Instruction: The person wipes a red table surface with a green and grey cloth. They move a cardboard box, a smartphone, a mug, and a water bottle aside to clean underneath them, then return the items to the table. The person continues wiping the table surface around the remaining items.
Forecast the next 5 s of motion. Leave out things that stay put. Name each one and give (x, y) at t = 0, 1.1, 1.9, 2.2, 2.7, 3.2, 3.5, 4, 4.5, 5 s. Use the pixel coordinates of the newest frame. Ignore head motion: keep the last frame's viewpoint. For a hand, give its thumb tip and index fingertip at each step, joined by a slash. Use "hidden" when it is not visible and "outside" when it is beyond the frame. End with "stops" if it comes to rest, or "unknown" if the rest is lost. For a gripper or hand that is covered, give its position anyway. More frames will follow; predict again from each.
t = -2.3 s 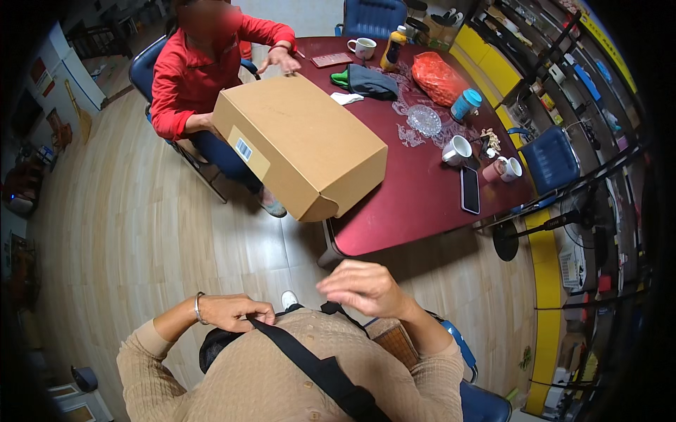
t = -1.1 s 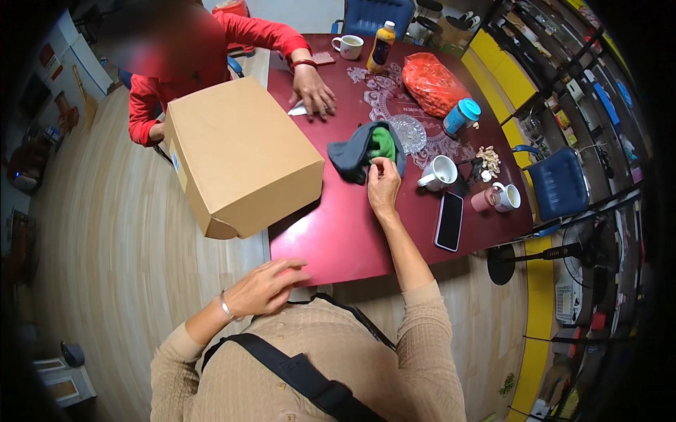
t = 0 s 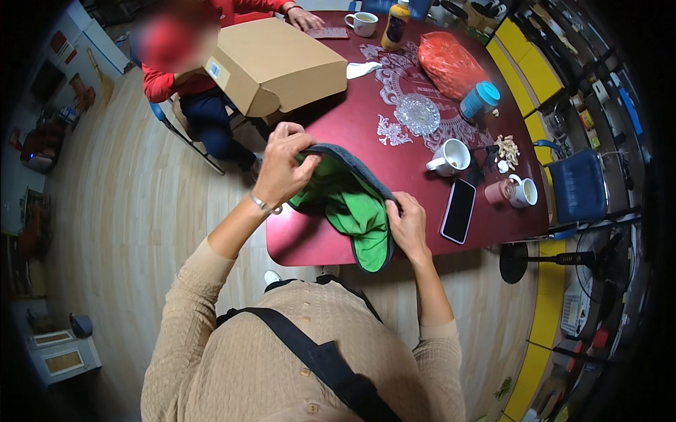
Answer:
green and grey cloth: (343, 203) (331, 213) (354, 173) stops
left hand: (313, 154)/(315, 144) (266, 198)/(266, 188) (265, 289)/(264, 301) (263, 285)/(261, 297) (259, 302)/(257, 311) (236, 335)/(246, 336) (240, 343)/(251, 342) (250, 336)/(259, 333) (253, 292)/(258, 303) (259, 256)/(261, 258)
right hand: (390, 202)/(392, 195) (302, 224)/(305, 196) (334, 291)/(336, 291) (329, 294)/(331, 298) (348, 316)/(351, 323) (370, 310)/(369, 313) (369, 300)/(368, 303) (373, 307)/(370, 309) (368, 303)/(364, 309) (355, 277)/(355, 282)

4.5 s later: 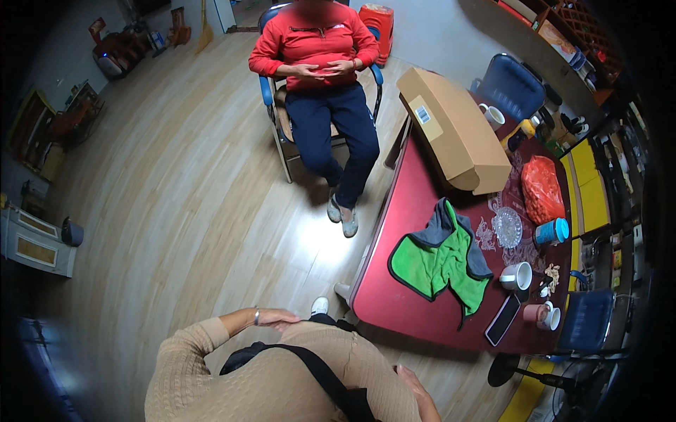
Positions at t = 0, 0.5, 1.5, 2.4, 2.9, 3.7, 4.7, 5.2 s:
green and grey cloth: (441, 256) (441, 256) (414, 217) (443, 243) (447, 270) (448, 302) stops
white mug with tea dregs: (517, 276) (517, 276) (517, 276) (517, 276) (517, 276) (517, 276) (516, 274) (523, 241)
glass ashtray: (507, 227) (507, 227) (507, 227) (507, 227) (507, 227) (505, 227) (517, 206) (517, 206)
left hand: (297, 320)/(297, 330) (312, 285)/(311, 288) (367, 188)/(372, 194) (392, 200)/(379, 183) (392, 202)/(381, 185) (493, 245)/(501, 209) (496, 276)/(483, 278) (506, 244)/(501, 252)
right hand: (397, 367)/(388, 370) (405, 344)/(403, 348) (398, 209)/(404, 189) (424, 237)/(439, 219) (431, 261)/(448, 246) (431, 294)/(449, 277) stops

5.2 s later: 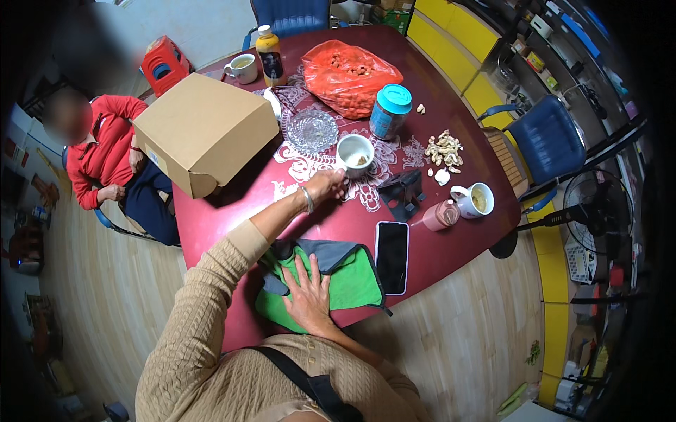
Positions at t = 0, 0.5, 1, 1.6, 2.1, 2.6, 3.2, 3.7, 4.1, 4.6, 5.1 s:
green and grey cloth: (322, 283) (318, 245) (318, 279) (307, 278) (299, 279) (302, 279) (304, 277) (296, 262) (289, 262) (314, 272) (311, 275)
white mug with tea dregs: (355, 155) (353, 131) stops
smartphone in pale case: (392, 257) (392, 257) (392, 257) (392, 257) (392, 257) (392, 257) (392, 257) (392, 253) (391, 237) (374, 200) (355, 115)
black phone holder: (402, 194) (402, 194) (403, 192) (356, 182) (283, 156) (272, 161) (276, 150) stops
left hand: (342, 172)/(344, 184) (342, 146)/(332, 144) (386, 190)/(384, 167) (330, 188)/(328, 157) (283, 168)/(263, 158) (289, 176)/(253, 170) (290, 161)/(265, 160) (408, 278)/(408, 226) (396, 268)/(397, 212) (388, 196)/(355, 158) (371, 136)/(339, 89)
right hand: (285, 297)/(286, 268) (284, 258)/(282, 230) (270, 301)/(269, 280) (273, 302)/(264, 277) (273, 304)/(264, 275) (273, 303)/(265, 275) (270, 301)/(265, 276) (261, 298)/(261, 270) (262, 298)/(262, 269) (268, 298)/(266, 272) (270, 300)/(263, 275)

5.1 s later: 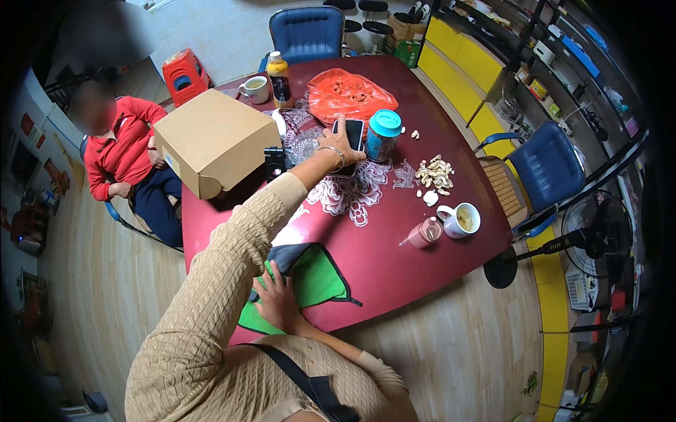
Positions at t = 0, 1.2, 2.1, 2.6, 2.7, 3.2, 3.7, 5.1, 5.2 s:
green and grey cloth: (299, 283) (281, 299) (241, 304) (344, 274) (336, 292) (389, 276) (389, 271) (374, 236) (375, 235)
small pink bottle: (425, 233) (425, 233) (425, 233) (425, 233) (425, 233) (425, 233) (395, 217) (300, 112) (300, 112)
left hand: (363, 157)/(338, 113) (205, 264)/(183, 249) (167, 301)/(183, 291) (212, 287)/(200, 268) (235, 288)/(220, 264) (400, 265)/(388, 218) (405, 229)/(382, 193) (309, 121)/(291, 107) (309, 124)/(291, 109)
right hand: (258, 302)/(254, 277) (268, 321)/(253, 299) (234, 325)/(218, 303) (323, 280)/(330, 256) (318, 301)/(319, 275) (351, 277)/(355, 252) (355, 292)/(350, 268) (359, 251)/(352, 223) (358, 251)/(352, 223)

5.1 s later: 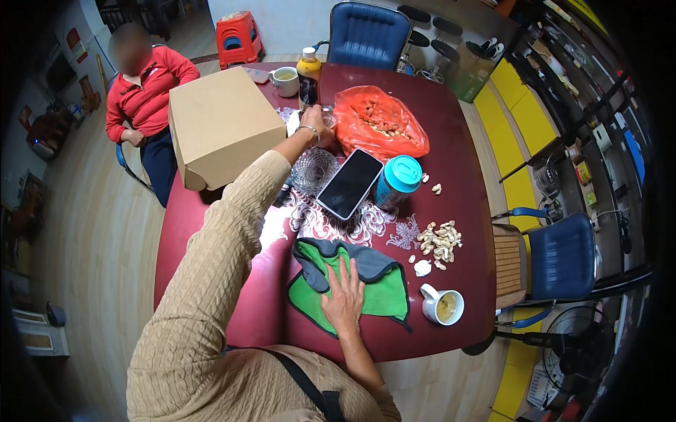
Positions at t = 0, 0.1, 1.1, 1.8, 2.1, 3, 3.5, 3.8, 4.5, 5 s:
green and grey cloth: (349, 285) (350, 285) (354, 334) (400, 339) (426, 299) (440, 216) (433, 281) (451, 256) (461, 253) (452, 188)
white mug of tea: (444, 307) (444, 307) (445, 307) (427, 303) (375, 282) (328, 260) stops
pile of peanut shells: (440, 242) (440, 242) (440, 242) (440, 242) (440, 242) (437, 174) (454, 171) stops
small white wad: (423, 268) (423, 268) (423, 268) (423, 268) (423, 268) (413, 181) (416, 185) stops
left hand: (332, 134)/(318, 112) (331, 136)/(318, 114) (422, 294)/(433, 279) (410, 289)/(395, 299) (345, 273)/(331, 282) (294, 259)/(286, 273) (286, 254)/(291, 261) (269, 262)/(275, 259) (272, 264)/(274, 261) (288, 299)/(275, 283)
right hand: (328, 293)/(330, 264) (327, 293)/(330, 264) (325, 337)/(329, 316) (387, 344)/(396, 321) (412, 304)/(417, 277) (430, 222)/(425, 201) (420, 292)/(420, 274) (441, 263)/(444, 241) (456, 262)/(456, 239) (449, 196)/(440, 178)

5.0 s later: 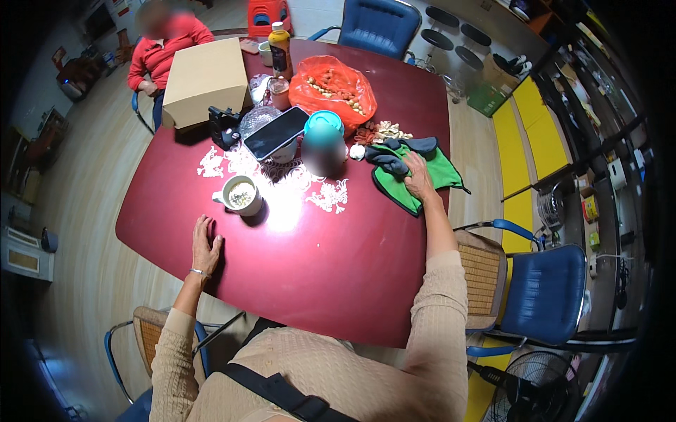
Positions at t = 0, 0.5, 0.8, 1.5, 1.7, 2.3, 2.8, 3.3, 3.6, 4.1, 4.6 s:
green and grey cloth: (414, 172) (387, 230) (375, 234) (375, 234) (375, 234) (394, 209) (403, 166) (320, 292) (387, 242) (389, 231) (400, 185)
small white wad: (357, 152) (357, 152) (348, 152) (358, 143) (361, 140) (372, 130) stops
right hand: (409, 179)/(401, 159) (363, 233)/(373, 205) (345, 162)/(341, 144) (358, 143)/(360, 132) (363, 139)/(365, 126) (362, 218)/(365, 188) (369, 167)/(377, 145) (290, 322)/(283, 294) (350, 234)/(367, 212) (354, 224)/(370, 203) (379, 173)/(391, 157)

